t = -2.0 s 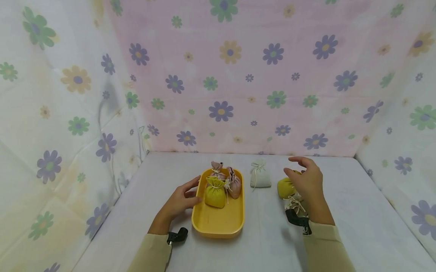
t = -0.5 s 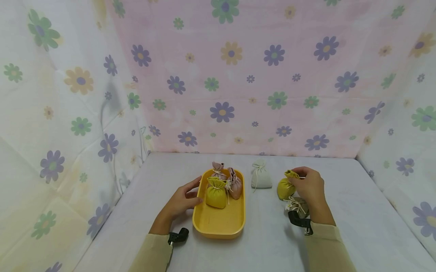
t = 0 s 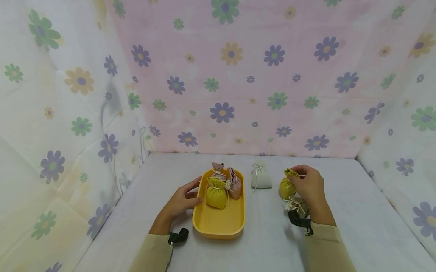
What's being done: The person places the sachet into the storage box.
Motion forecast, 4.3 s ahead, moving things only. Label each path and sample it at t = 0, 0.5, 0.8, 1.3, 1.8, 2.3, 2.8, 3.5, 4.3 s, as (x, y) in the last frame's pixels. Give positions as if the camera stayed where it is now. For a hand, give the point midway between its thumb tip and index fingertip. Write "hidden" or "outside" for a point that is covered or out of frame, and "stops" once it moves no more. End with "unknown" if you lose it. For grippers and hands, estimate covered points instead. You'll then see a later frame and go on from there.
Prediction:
yellow drawstring sachet: (287, 186) (287, 184) (285, 182) (281, 178) (276, 177) (268, 179) (257, 182) (246, 186) (235, 195)
right hand: (285, 173) (285, 170) (283, 168) (280, 164) (275, 163) (266, 165) (255, 168) (242, 174) (230, 182)

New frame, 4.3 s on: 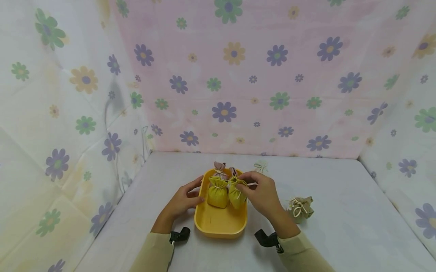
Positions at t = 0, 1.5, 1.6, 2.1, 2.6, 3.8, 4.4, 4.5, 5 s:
white drawstring sachet: (261, 168) (261, 168) (261, 168) (261, 168) (261, 168) (261, 168) (260, 178) stops
right hand: (232, 182) (229, 188) (229, 188) (237, 179) (243, 170) (258, 162) stops

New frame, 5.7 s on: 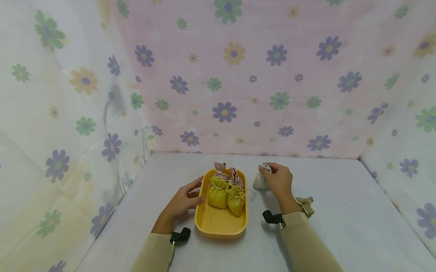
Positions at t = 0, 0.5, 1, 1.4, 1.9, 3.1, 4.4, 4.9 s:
white drawstring sachet: (261, 180) (260, 180) (259, 180) (258, 179) (258, 177) (251, 182) (224, 203) (216, 209)
right hand: (256, 166) (256, 165) (255, 165) (253, 165) (253, 164) (246, 166) (217, 188) (210, 196)

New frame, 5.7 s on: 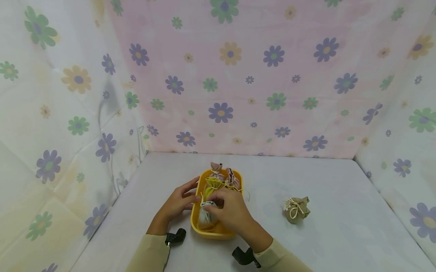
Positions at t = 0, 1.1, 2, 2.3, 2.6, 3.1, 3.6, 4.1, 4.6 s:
right hand: (200, 204) (206, 201) (241, 193) (257, 194) (273, 196) (289, 201) (291, 203) (293, 201) (292, 199)

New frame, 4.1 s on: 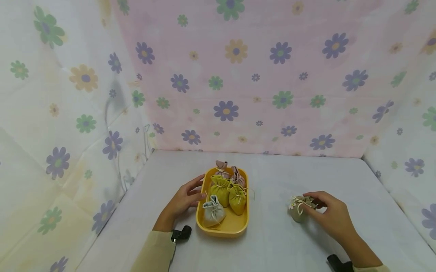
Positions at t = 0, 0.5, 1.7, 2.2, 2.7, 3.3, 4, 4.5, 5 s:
beige burlap sachet: (300, 209) (299, 209) (291, 206) (285, 204) (269, 204) (249, 208) (237, 217) stops
right hand: (298, 201) (298, 199) (285, 192) (276, 190) (260, 188) (242, 191) (231, 203) (229, 207) (231, 209)

